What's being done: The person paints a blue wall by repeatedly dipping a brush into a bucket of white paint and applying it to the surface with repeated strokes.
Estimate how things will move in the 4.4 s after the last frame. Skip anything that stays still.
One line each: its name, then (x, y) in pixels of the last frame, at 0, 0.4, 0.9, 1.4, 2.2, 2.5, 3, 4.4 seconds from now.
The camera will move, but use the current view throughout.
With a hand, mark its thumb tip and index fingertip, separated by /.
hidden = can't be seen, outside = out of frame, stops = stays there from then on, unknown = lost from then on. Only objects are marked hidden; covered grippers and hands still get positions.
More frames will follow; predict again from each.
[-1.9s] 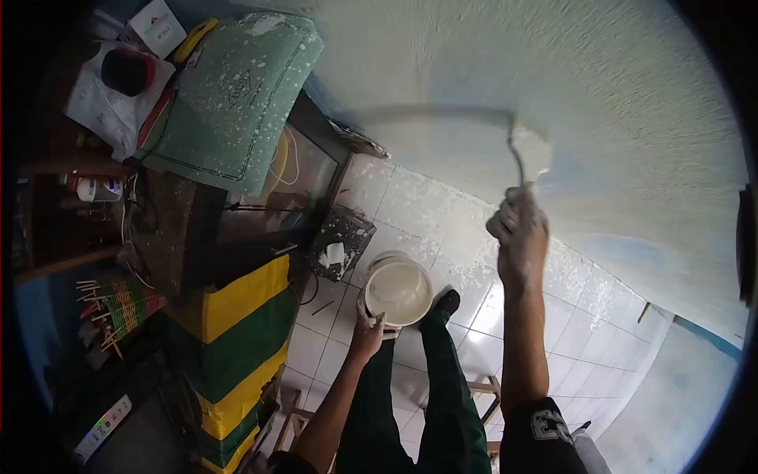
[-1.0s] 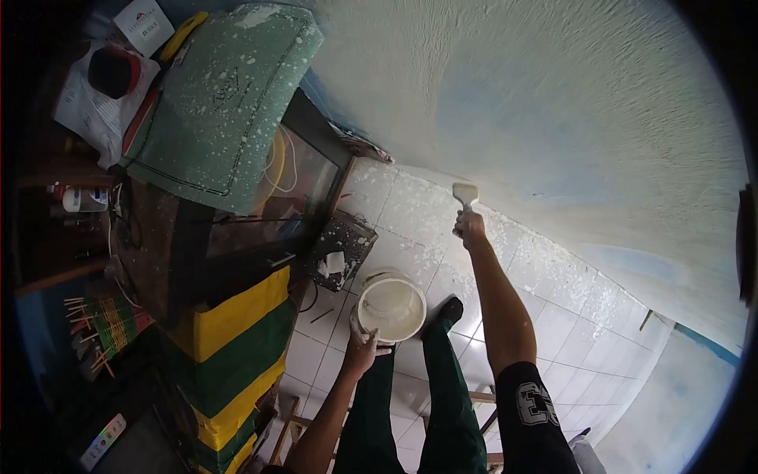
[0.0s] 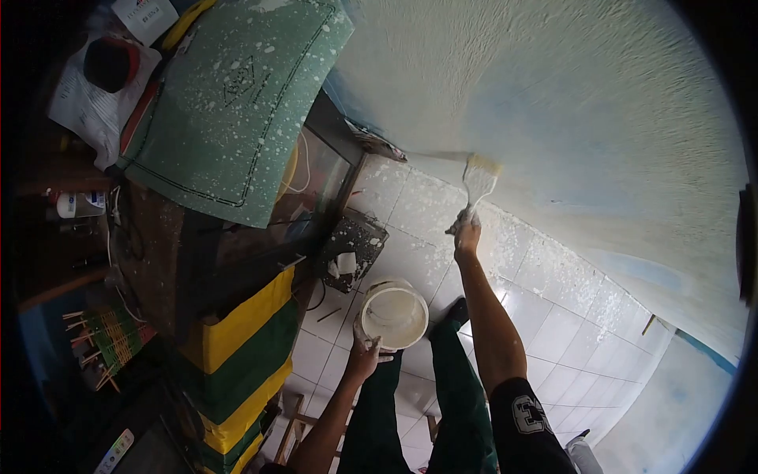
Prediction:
wide paint brush: (478, 184) (466, 185) (593, 142) (489, 149) (577, 83) hidden hidden hidden
small white paint bucket: (393, 316) (389, 314) (394, 328) (382, 324) (384, 369) (385, 427) outside outside
left hand: (380, 339)/(360, 317) (378, 339)/(358, 318) (381, 353)/(358, 328) (371, 349)/(351, 328) (371, 397)/(345, 370) (367, 454)/(336, 421) outside outside
right hand: (469, 208)/(460, 215) (471, 189)/(462, 194) (593, 223)/(557, 228) (464, 185)/(454, 192) (558, 130)/(540, 151) unknown

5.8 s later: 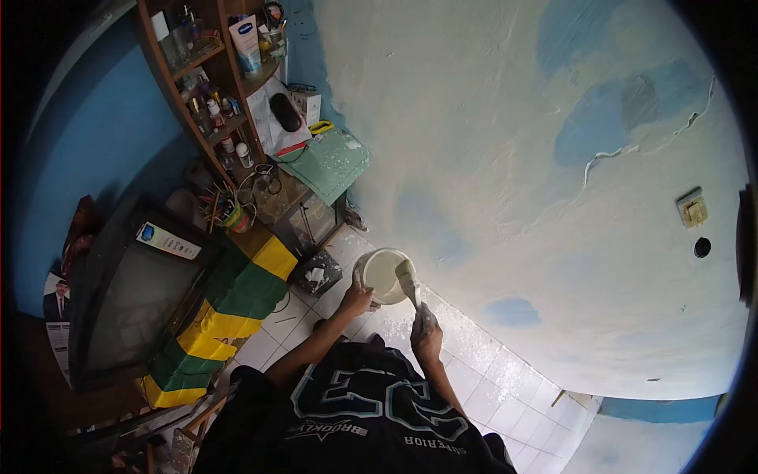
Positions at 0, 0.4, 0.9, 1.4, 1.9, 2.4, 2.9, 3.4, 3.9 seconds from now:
wide paint brush: (410, 286) (409, 286) (408, 286) (413, 286) (412, 288) (418, 286) (425, 274) (426, 268) (441, 262)
small white paint bucket: (384, 276) (386, 274) (381, 277) (381, 279) (383, 278) (390, 273) (406, 266) (390, 262) (376, 288)
left hand: (373, 289)/(356, 267) (374, 289)/(358, 268) (371, 290)/(356, 272) (371, 292)/(357, 270) (372, 293)/(357, 274) (377, 286)/(368, 269) (395, 275)/(387, 261) (383, 273)/(375, 261) (369, 296)/(361, 285)
right hand: (420, 317)/(423, 307) (420, 316)/(422, 307) (418, 317)/(422, 306) (422, 316)/(426, 307) (421, 317)/(425, 307) (424, 309)/(428, 303) (428, 289)/(425, 290) (429, 281)/(423, 282) (440, 269)/(435, 271)

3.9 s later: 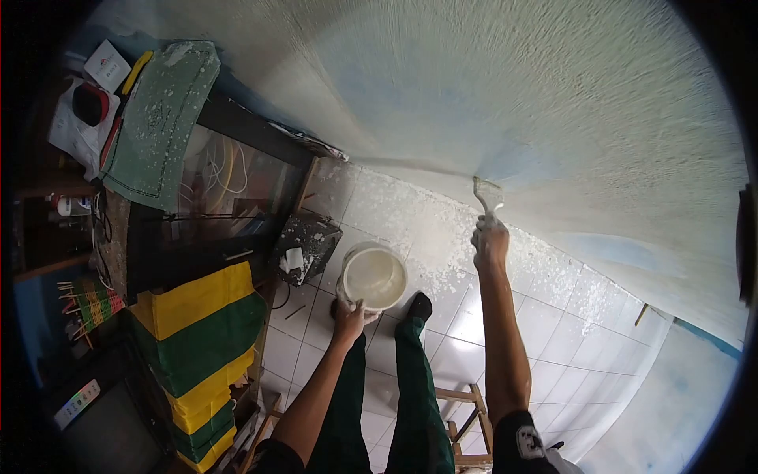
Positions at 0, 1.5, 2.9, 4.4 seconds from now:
wide paint brush: (488, 197) (516, 182) (583, 191) (446, 206)
small white paint bucket: (374, 277) (368, 302) (363, 310) (343, 316)
left hand: (364, 300)/(346, 281) (356, 328)/(339, 304) (350, 333)/(335, 311) (334, 339)/(316, 318)
right hand: (490, 212)/(480, 217) (537, 220)/(516, 222) (585, 269)/(558, 263) (444, 216)/(437, 220)

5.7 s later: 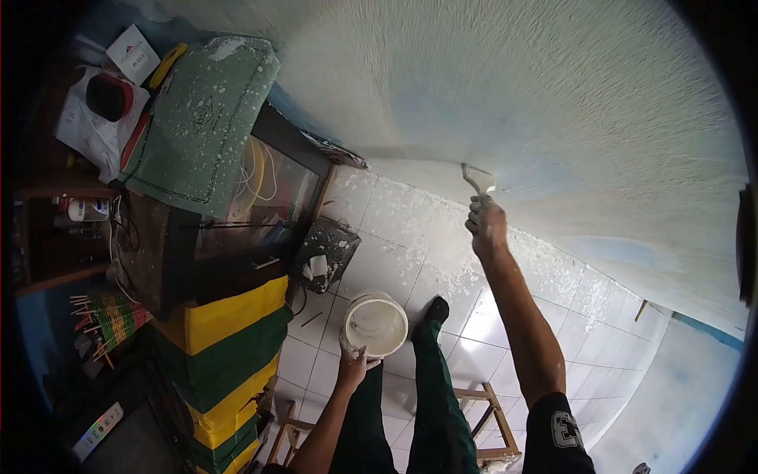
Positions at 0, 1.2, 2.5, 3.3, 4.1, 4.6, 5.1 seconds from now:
wide paint brush: (480, 182) (497, 186) (520, 201) (517, 201) (495, 217) (510, 209) (613, 195)
small white paint bucket: (375, 326) (367, 326) (385, 328) (410, 324) (398, 329) (416, 329) (404, 330)
left hand: (368, 348)/(349, 329) (357, 350)/(342, 328) (374, 351)/(356, 330) (400, 349)/(382, 328) (389, 351)/(370, 331) (405, 351)/(389, 331) (393, 352)/(377, 331)
right hand: (483, 192)/(473, 196) (500, 233)/(480, 235) (507, 226)/(499, 230) (523, 220)/(512, 228) (487, 240)/(483, 243) (512, 219)/(503, 226) (590, 235)/(571, 237)

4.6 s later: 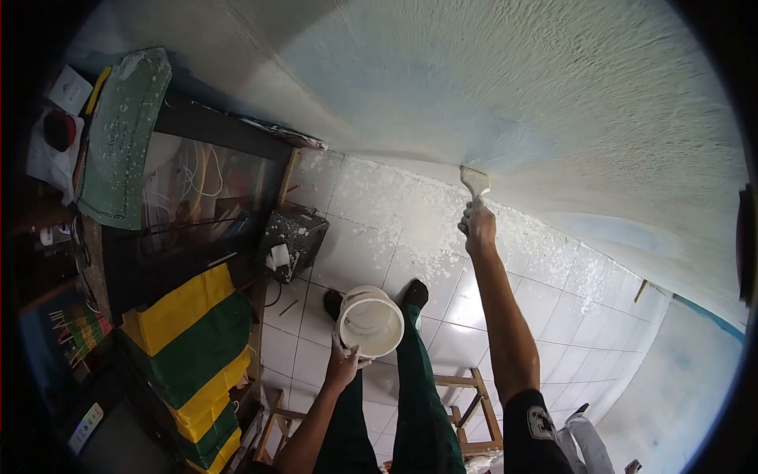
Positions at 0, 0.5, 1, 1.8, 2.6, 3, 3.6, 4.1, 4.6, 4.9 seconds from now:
wide paint brush: (475, 184) (596, 162) (448, 202) (705, 208) (482, 187) (474, 189) (704, 208) (511, 161) (454, 182) (480, 173)
small white paint bucket: (371, 324) (359, 324) (355, 326) (361, 340) (363, 340) (367, 334) (355, 338) (347, 336) (361, 332) (357, 335)
left hand: (359, 348)/(341, 326) (347, 348)/(330, 326) (345, 351)/(327, 328) (346, 368)/(329, 342) (351, 362)/(334, 339) (357, 358)/(339, 336) (344, 363)/(326, 338) (339, 361)/(320, 338) (353, 358)/(335, 336) (348, 360)/(330, 336)
right hand: (478, 196)/(467, 204) (562, 219)/(534, 223) (447, 216)/(442, 223) (698, 315)/(666, 328) (473, 215)/(462, 226) (477, 196)/(468, 205) (675, 308)/(643, 303) (486, 189)/(471, 193) (458, 189)/(451, 199) (488, 196)/(475, 207)

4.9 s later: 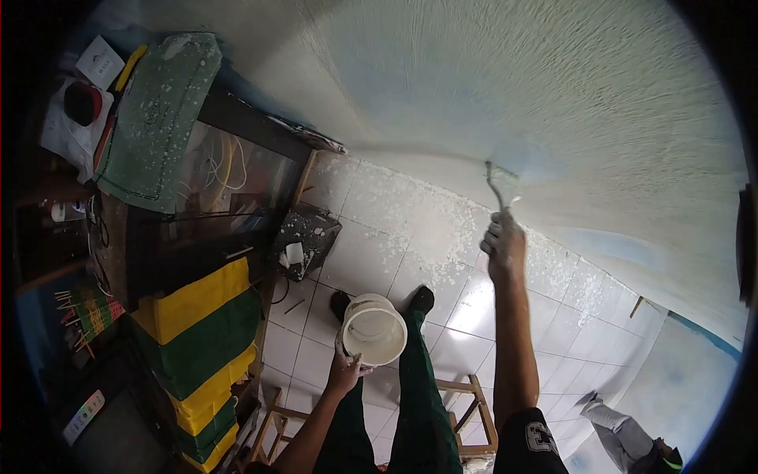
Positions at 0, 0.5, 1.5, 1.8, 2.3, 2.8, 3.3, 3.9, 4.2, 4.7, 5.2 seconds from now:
wide paint brush: (501, 187) (682, 161) (488, 197) (552, 192) hidden hidden outside hidden hidden hidden hidden
small white paint bucket: (373, 333) (352, 334) (375, 336) (368, 359) (309, 451) outside outside outside (415, 473) (497, 472) (476, 460)
left hand: (363, 357)/(346, 333) (341, 359)/(324, 336) (364, 360)/(347, 337) (349, 388)/(329, 359) (287, 471)/(251, 426) outside/(248, 456) outside/(263, 458) outside/(257, 453) outside/(316, 450) outside outside/(396, 460)
right hand: (507, 208)/(495, 218) (648, 229)/(615, 221) (489, 201)/(483, 213) (557, 223)/(540, 241) unknown

